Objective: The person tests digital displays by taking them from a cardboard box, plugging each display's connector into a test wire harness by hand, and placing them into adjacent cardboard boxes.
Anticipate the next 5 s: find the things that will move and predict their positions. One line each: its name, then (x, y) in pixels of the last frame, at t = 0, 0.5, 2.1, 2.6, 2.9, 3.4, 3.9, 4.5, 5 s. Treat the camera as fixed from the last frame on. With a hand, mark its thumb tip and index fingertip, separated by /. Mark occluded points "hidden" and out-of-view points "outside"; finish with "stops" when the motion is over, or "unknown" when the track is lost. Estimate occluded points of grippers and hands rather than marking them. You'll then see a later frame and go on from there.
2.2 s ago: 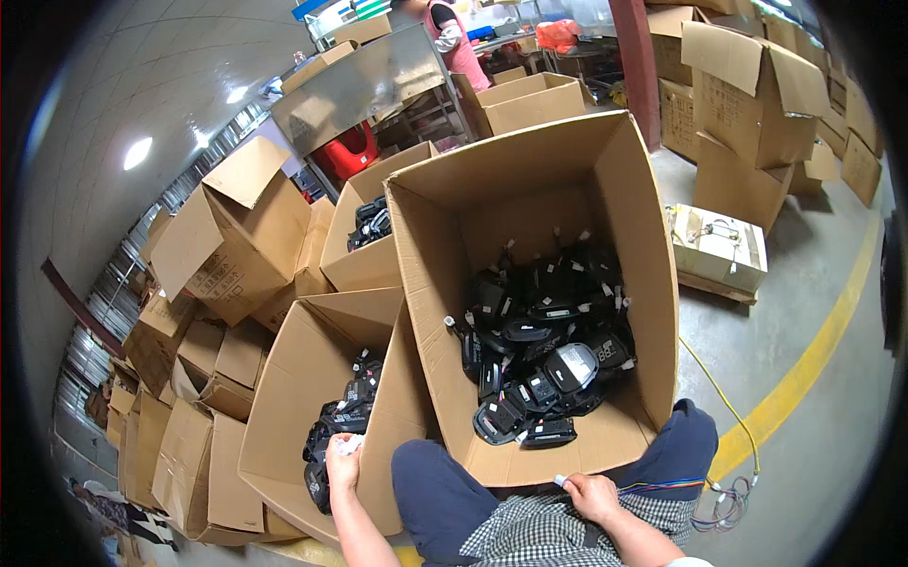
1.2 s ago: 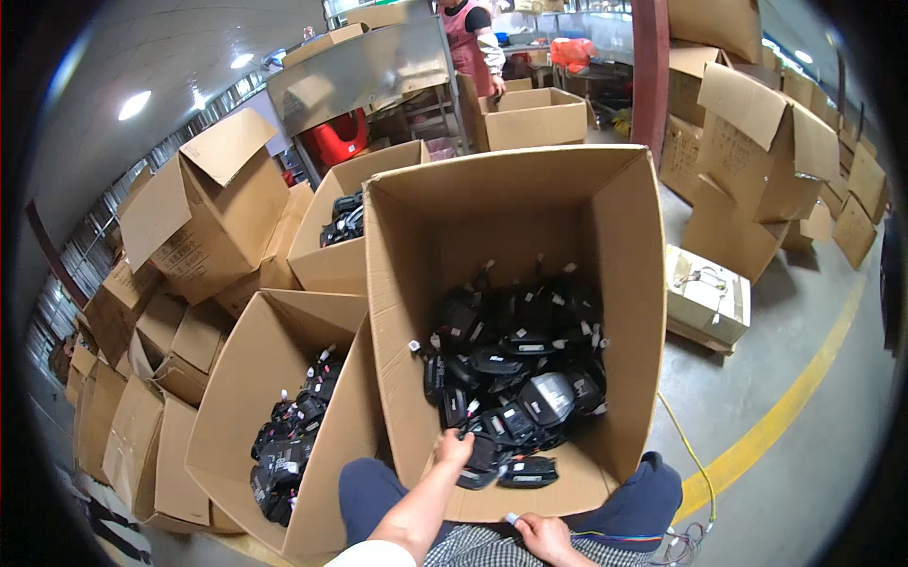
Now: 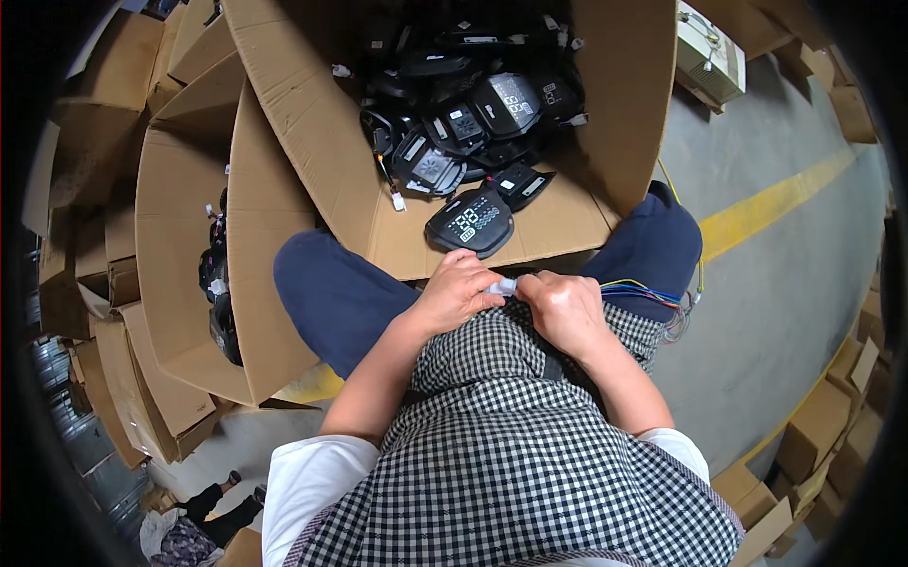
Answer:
test wire harness with white plug: (509, 286) (498, 296) (557, 169) (530, 192) (502, 238) (486, 322) (501, 184) hidden hidden
black digital display: (470, 224) (467, 229) hidden (419, 246) (423, 245) (407, 255) (401, 254) (407, 263) (399, 260)
black digital display: (519, 186) (519, 186) (538, 233) (514, 236) (492, 229) (477, 247) (473, 259) (486, 247) (465, 248)
left hand: (502, 303)/(502, 283) (493, 312)/(492, 299) (416, 246)/(410, 206) (449, 276)/(446, 239) (467, 286)/(468, 262) (477, 333)/(481, 309) (458, 335)/(453, 309) (480, 309)/(476, 299) (470, 280)/(469, 276)
right hand: (532, 293)/(535, 293) (525, 304)/(524, 300) (561, 183)/(547, 179) (533, 195)/(526, 203) (513, 246)/(517, 250) (491, 322)/(501, 333) (503, 191)/(506, 208) (493, 197)/(510, 190) (517, 196)/(519, 182)

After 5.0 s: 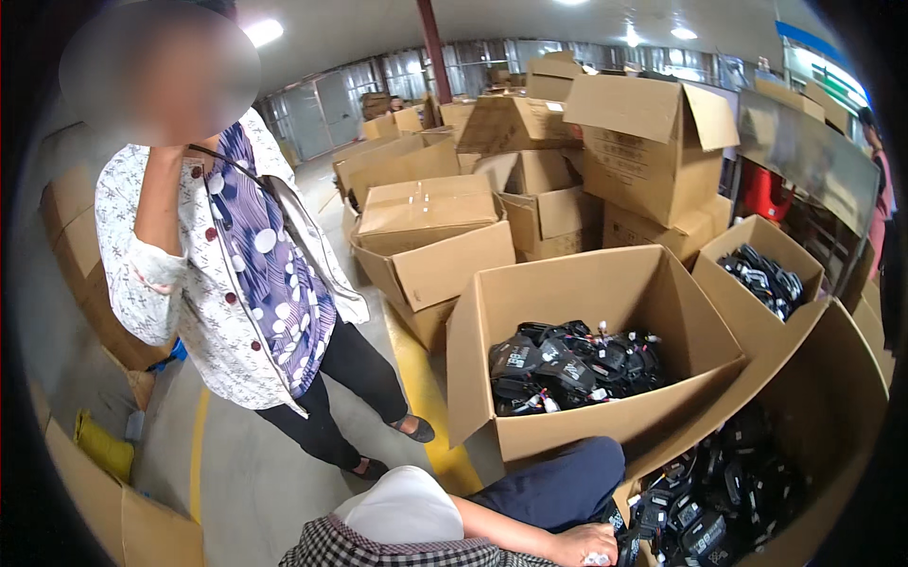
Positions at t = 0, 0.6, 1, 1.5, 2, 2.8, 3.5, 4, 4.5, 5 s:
test wire harness with white plug: hidden outside outside outside (631, 563) (662, 549) outside outside (701, 559) (706, 555)
black digital display: hidden (638, 541) (635, 549) (628, 548) (619, 548) (647, 536) (646, 535) (641, 530) hidden hidden
black digital display: (654, 499) (654, 499) (654, 499) (654, 499) (654, 499) (695, 559) outside outside (590, 497) (515, 341)
left hand: (609, 561)/(609, 559) (588, 561)/(595, 557) (589, 563)/(594, 557) (569, 565)/(583, 560) (559, 559)/(570, 558) (604, 550)/(609, 542) outside outside (612, 412)/(622, 407) (535, 349)/(523, 329)
right hand: (663, 561)/(670, 557) outside outside outside outside (653, 564)/(661, 557) outside outside (695, 563)/(690, 562) (703, 556)/(702, 553)

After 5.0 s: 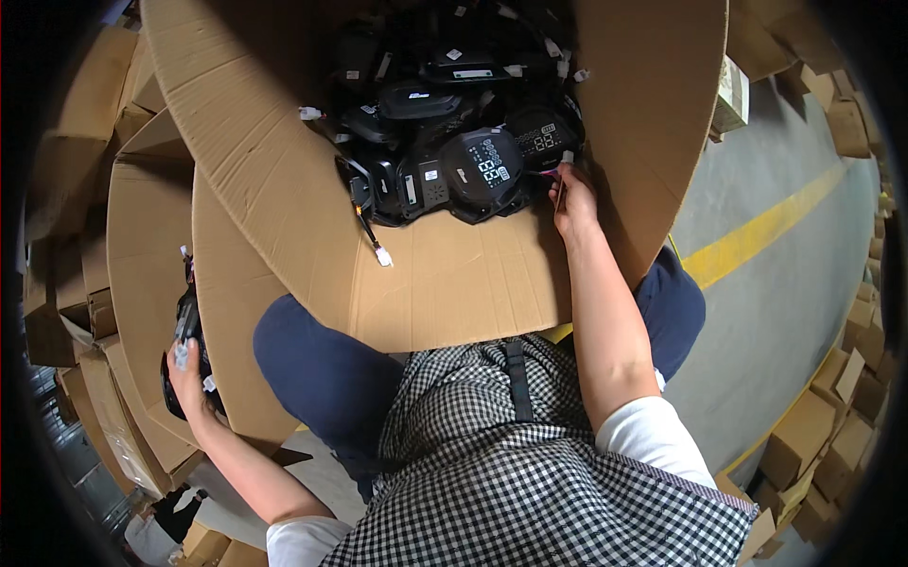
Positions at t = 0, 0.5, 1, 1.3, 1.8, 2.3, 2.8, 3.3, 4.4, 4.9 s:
test wire harness with white plug: (566, 159) (491, 330) (498, 331) (452, 364) (448, 370) (375, 250) (431, 279) (507, 354) (487, 149) (481, 168)
black digital display: (187, 354) (198, 375) hidden hidden hidden hidden hidden hidden hidden hidden
black digital display: (482, 167) (455, 290) (408, 268) (396, 314) (392, 318) (388, 314) (376, 314) (391, 317) (386, 289) (381, 291)
black digital display: hidden hidden hidden (375, 194) (375, 194) (376, 190) (439, 263) (463, 309) (452, 281) (445, 279)
left hand: (191, 341)/(179, 338) (479, 352)/(489, 310) (396, 321)/(396, 297) (437, 365)/(432, 351) (440, 374)/(436, 357) (449, 361)/(437, 365) (430, 347)/(416, 321) (468, 372)/(468, 348) (458, 347)/(453, 340) (449, 337)/(446, 331)
right hand: (564, 165)/(560, 162) (490, 346)/(485, 338) (504, 344)/(499, 338) (461, 372)/(470, 377) (455, 369)/(464, 388) (379, 252)/(379, 260) (449, 279)/(447, 271) (512, 368)/(513, 371) (485, 153)/(481, 156) (481, 172)/(474, 177)

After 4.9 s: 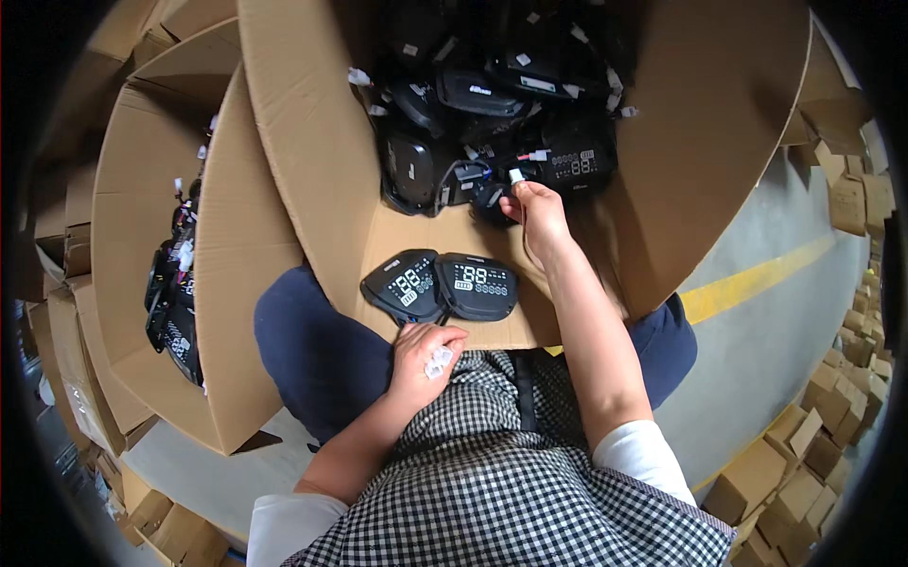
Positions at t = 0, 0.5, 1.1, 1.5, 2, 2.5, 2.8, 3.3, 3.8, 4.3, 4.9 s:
test wire harness with white plug: (516, 177) (466, 266) (515, 358) (490, 379) (531, 256) (589, 186) (588, 291) (545, 357) (499, 384) (550, 192) (537, 377)
black digital display: (404, 285) (402, 293) (409, 317) (402, 316) (395, 306) (397, 293) (400, 308) (398, 325) (401, 324) (401, 300) hidden
black digital display: (477, 286) (467, 302) (508, 340) (509, 337) (493, 310) (495, 305) (488, 320) hidden hidden hidden hidden
black digital display: (495, 203) (461, 248) (489, 288) (469, 283) (439, 267) (447, 257) (442, 274) (425, 288) (427, 286) (433, 262) (425, 268)
black digital display: hidden hidden hidden hidden hidden (572, 176) (546, 289) (503, 316) (506, 314) (500, 301) (501, 290)
black digital display: (579, 164) (579, 164) (579, 164) (579, 164) (579, 164) (579, 164) (579, 164) (579, 164) (579, 164) (532, 185) (488, 404)
left hand: (462, 342)/(461, 337) (453, 339)/(452, 311) (478, 366)/(479, 347) (482, 382)/(482, 363) (467, 365)/(467, 346) (461, 336)/(452, 331) (463, 352)/(450, 346) (463, 367)/(475, 353) (468, 376)/(482, 363) (468, 344)/(463, 334) (439, 292)/(440, 296)
right hand: (516, 181)/(507, 185) (476, 284)/(477, 282) (525, 373)/(528, 370) (496, 391)/(503, 392) (548, 263)/(547, 263) (590, 198)/(583, 196) (587, 302)/(573, 292) (549, 373)/(548, 370) (509, 394)/(510, 401) (548, 197)/(546, 201) (545, 385)/(537, 386)

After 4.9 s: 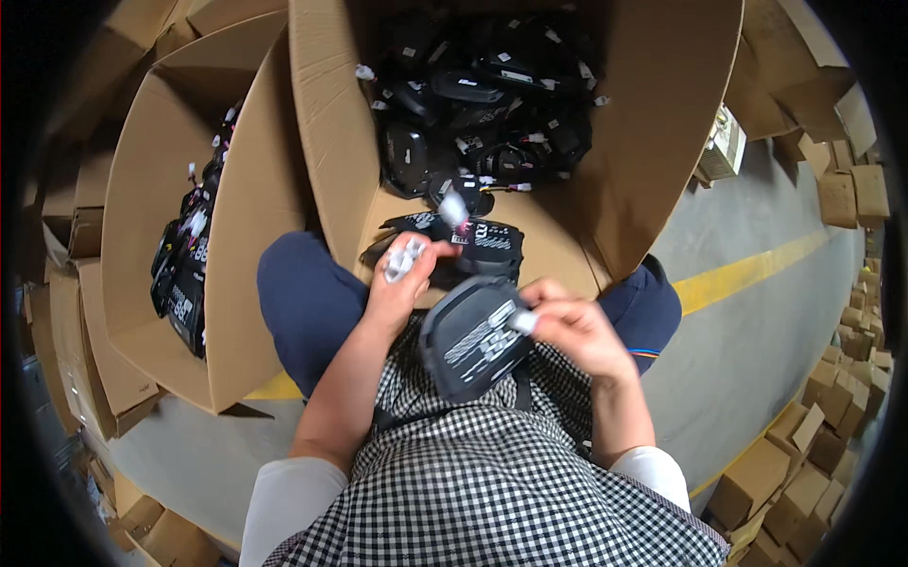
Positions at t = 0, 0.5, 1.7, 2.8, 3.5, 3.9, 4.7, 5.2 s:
test wire harness with white plug: (524, 322) (503, 267) (522, 205) (542, 221) (463, 321) (469, 333) (479, 211) (472, 308)
black digital display: (487, 247) (493, 272) hidden hidden hidden hidden hidden hidden
black digital display: (475, 337) (443, 377) (140, 267) (173, 265) hidden hidden hidden hidden
black digital display: (461, 191) (461, 191) (461, 191) (488, 246) (459, 277) (441, 275) (425, 257) (424, 257)
black digital display: hidden hidden hidden hidden hidden hidden (460, 174) (474, 233)
left hand: (430, 248)/(430, 253) (457, 269)/(461, 264) (47, 310)/(52, 287) (393, 263)/(386, 228) (449, 320)/(452, 296) (456, 334)/(456, 314) (442, 272)/(444, 264) (468, 313)/(476, 261)
right hand: (531, 329)/(524, 332) (527, 283)/(520, 281) (524, 208)/(525, 210) (550, 230)/(540, 235) (469, 323)/(477, 344) (478, 335)/(481, 342) (492, 214)/(492, 211) (492, 320)/(497, 305)

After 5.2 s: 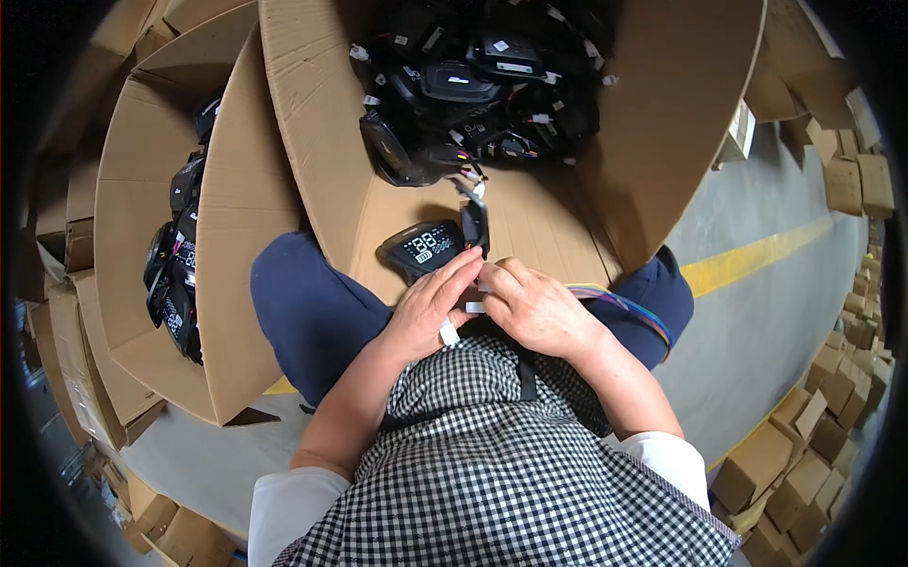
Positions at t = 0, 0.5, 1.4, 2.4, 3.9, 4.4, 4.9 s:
test wire harness with white plug: (474, 306) (493, 306) (510, 218) (479, 307) (531, 110) (565, 161) (494, 322)
black digital display: (423, 249) (404, 258) (385, 270) (397, 263) (391, 258) (388, 252) (384, 255)
black digital display: (474, 227) (458, 240) (440, 247) (442, 250) (429, 228) (436, 236) (425, 246)
black digital display: hidden hidden hidden (448, 213) (478, 227) (471, 223) (457, 247)
black digital display: hidden hidden hidden hidden hidden (589, 170) (502, 248)
left hand: (470, 309)/(478, 257) (462, 311)/(468, 295) (449, 323)/(440, 305) (469, 314)/(479, 270) (464, 315)/(459, 303) (453, 290)/(442, 282) (458, 307)/(446, 292)
right hand: (495, 318)/(500, 303) (505, 317)/(512, 317) (517, 220)/(521, 240) (493, 325)/(494, 312) (528, 115)/(522, 115) (581, 172)/(585, 166) (506, 331)/(509, 321)

